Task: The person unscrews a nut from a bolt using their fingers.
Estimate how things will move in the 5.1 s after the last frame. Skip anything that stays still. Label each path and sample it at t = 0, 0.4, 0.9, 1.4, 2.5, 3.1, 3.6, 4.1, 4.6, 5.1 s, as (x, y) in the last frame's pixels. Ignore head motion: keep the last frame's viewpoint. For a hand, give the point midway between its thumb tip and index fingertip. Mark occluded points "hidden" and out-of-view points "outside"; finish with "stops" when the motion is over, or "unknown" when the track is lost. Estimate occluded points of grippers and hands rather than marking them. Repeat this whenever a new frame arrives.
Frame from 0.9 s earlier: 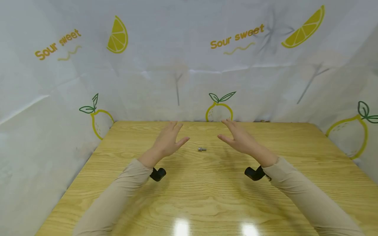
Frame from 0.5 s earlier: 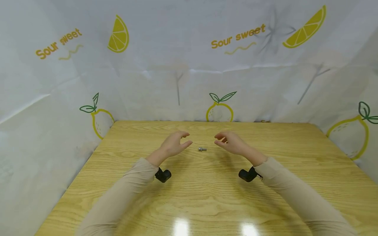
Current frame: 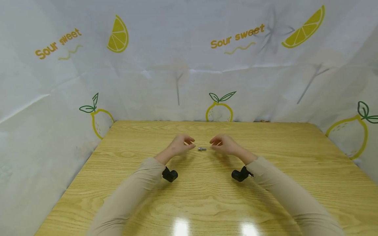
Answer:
left hand: (199, 144) (201, 147) (203, 148) (204, 150) (205, 147) (205, 146) (204, 148) (204, 149) stops
right hand: (215, 146) (212, 148) (210, 150) (209, 150) (210, 148) (210, 146) (210, 148) (210, 150) (209, 151) (206, 152)

